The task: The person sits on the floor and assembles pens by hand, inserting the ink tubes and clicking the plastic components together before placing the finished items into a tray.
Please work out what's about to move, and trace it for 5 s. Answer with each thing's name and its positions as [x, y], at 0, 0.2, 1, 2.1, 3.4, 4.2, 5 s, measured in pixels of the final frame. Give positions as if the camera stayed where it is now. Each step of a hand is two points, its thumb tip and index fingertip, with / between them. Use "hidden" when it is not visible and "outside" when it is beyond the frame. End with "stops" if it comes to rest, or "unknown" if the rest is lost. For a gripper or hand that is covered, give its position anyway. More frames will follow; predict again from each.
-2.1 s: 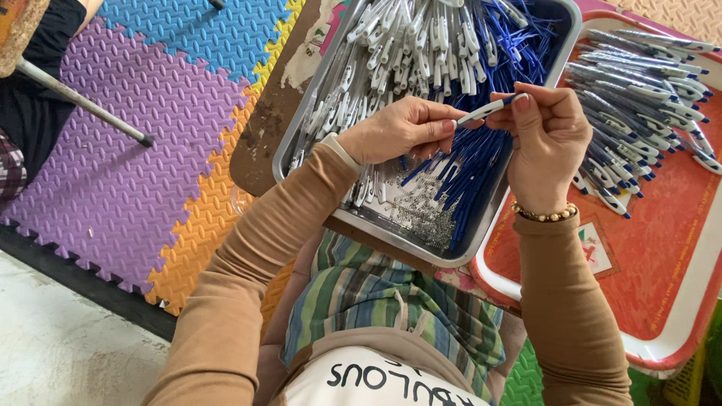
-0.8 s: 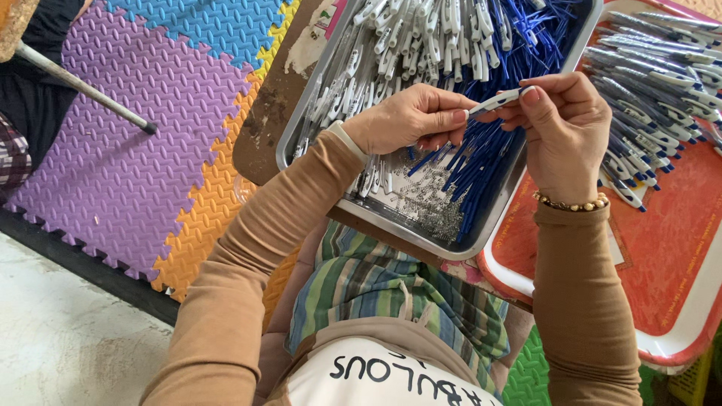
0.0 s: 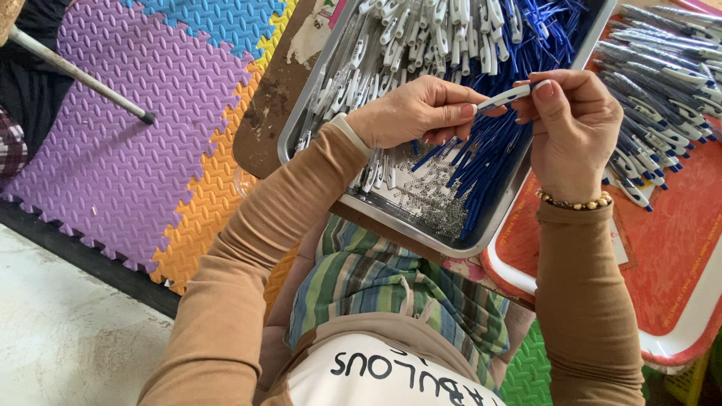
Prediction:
right hand: [545, 81]/[536, 82] [543, 86]/[533, 81] [529, 88]/[524, 84] [543, 82]/[539, 86] [544, 77]/[541, 89] [542, 80]/[536, 86] [530, 90]/[526, 90]

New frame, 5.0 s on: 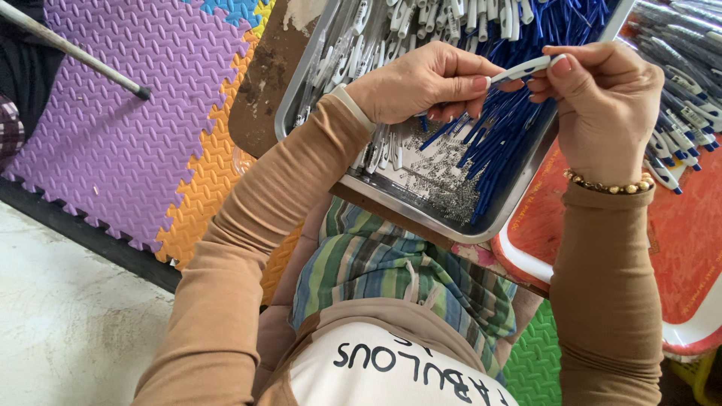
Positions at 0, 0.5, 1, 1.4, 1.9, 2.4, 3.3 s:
right hand: [556, 57]/[550, 57] [569, 46]/[561, 46] [568, 47]/[565, 57] [565, 43]/[567, 67] [559, 55]/[555, 61] [569, 48]/[563, 60] [572, 40]/[571, 43]

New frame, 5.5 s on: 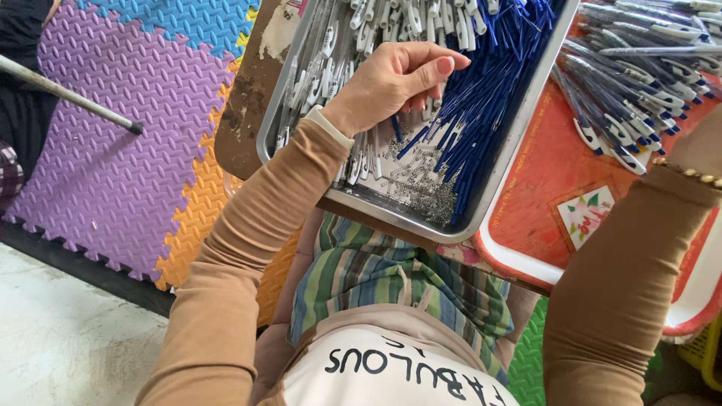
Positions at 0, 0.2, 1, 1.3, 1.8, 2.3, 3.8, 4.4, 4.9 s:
clear pen barrel with white clip: hidden hidden hidden hidden hidden hidden [440, 44] [435, 40] [449, 64]
thin blue ink refill: hidden hidden hidden hidden hidden [525, 78] hidden hidden [499, 111]
left hand: [449, 66]/[466, 68] [450, 60]/[463, 63] [435, 43]/[436, 53] [423, 40]/[427, 40] [406, 43]/[417, 33] [443, 33]/[440, 13] [444, 54]/[457, 26] [438, 46]/[449, 19] [451, 67]/[465, 53]

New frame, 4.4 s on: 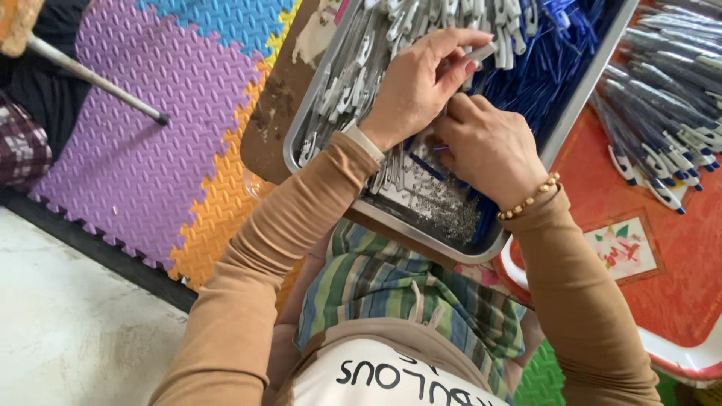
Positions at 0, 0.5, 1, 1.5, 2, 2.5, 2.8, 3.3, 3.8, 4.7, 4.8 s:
clear pen barrel with white clip: [472, 58] [484, 82] [481, 87] [477, 81] [477, 90] [479, 79] [477, 83] [480, 114] stops
thin blue ink refill: hidden [531, 133] [572, 119] [551, 119] [519, 133] [549, 120] [571, 118] [586, 125] [580, 128] [646, 124] [640, 121]
small metal spring: hidden hidden [500, 111] [499, 112] [500, 109] [501, 107] [513, 88] [515, 105] hidden hidden hidden
left hand: [474, 63]/[488, 38] [486, 85]/[501, 72] [497, 118]/[517, 79] [498, 109]/[513, 83] [492, 119]/[508, 91] [494, 97]/[516, 69] [493, 111]/[509, 79] [488, 139]/[511, 111] [496, 135]/[514, 113] [496, 135]/[519, 111] [496, 136]/[520, 113]
right hand: [442, 151]/[445, 135] [497, 127]/[491, 122] [517, 111]/[507, 109] [508, 112]/[515, 92] [480, 123]/[498, 97] [509, 110]/[516, 91] [522, 100]/[519, 92] [545, 109]/[519, 105] [530, 103]/[515, 97] outside/[627, 73] outside/[623, 83]

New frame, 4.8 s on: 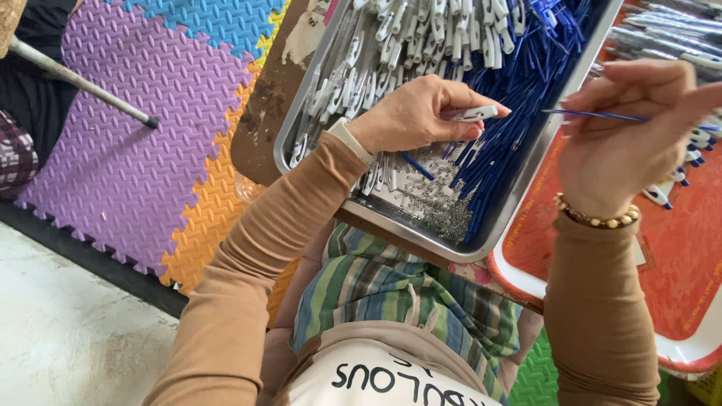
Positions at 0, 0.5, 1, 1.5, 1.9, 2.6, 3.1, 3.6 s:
clear pen barrel with white clip: [470, 114] [473, 119] [460, 51] [445, 31] [472, 65] [479, 103] stops
thin blue ink refill: [623, 117] [573, 122] hidden hidden hidden hidden hidden hidden
blue plastic pen clicker: [416, 166] [416, 166] [416, 166] [413, 160] [511, 85] [517, 97] [531, 82] [523, 88]
left hand: [484, 135]/[507, 112] [482, 140]/[502, 115] [472, 77]/[493, 51] [452, 51]/[478, 14] [466, 71]/[483, 55] [480, 105]/[495, 97] [477, 118]/[502, 88] [475, 119]/[498, 93]
right hand: [720, 100]/[606, 80] [622, 89]/[531, 82] [474, 112]/[501, 95] [428, 167]/[435, 165] [524, 100]/[514, 85] [530, 88]/[521, 82] [548, 71]/[561, 69] [538, 73]/[549, 77]

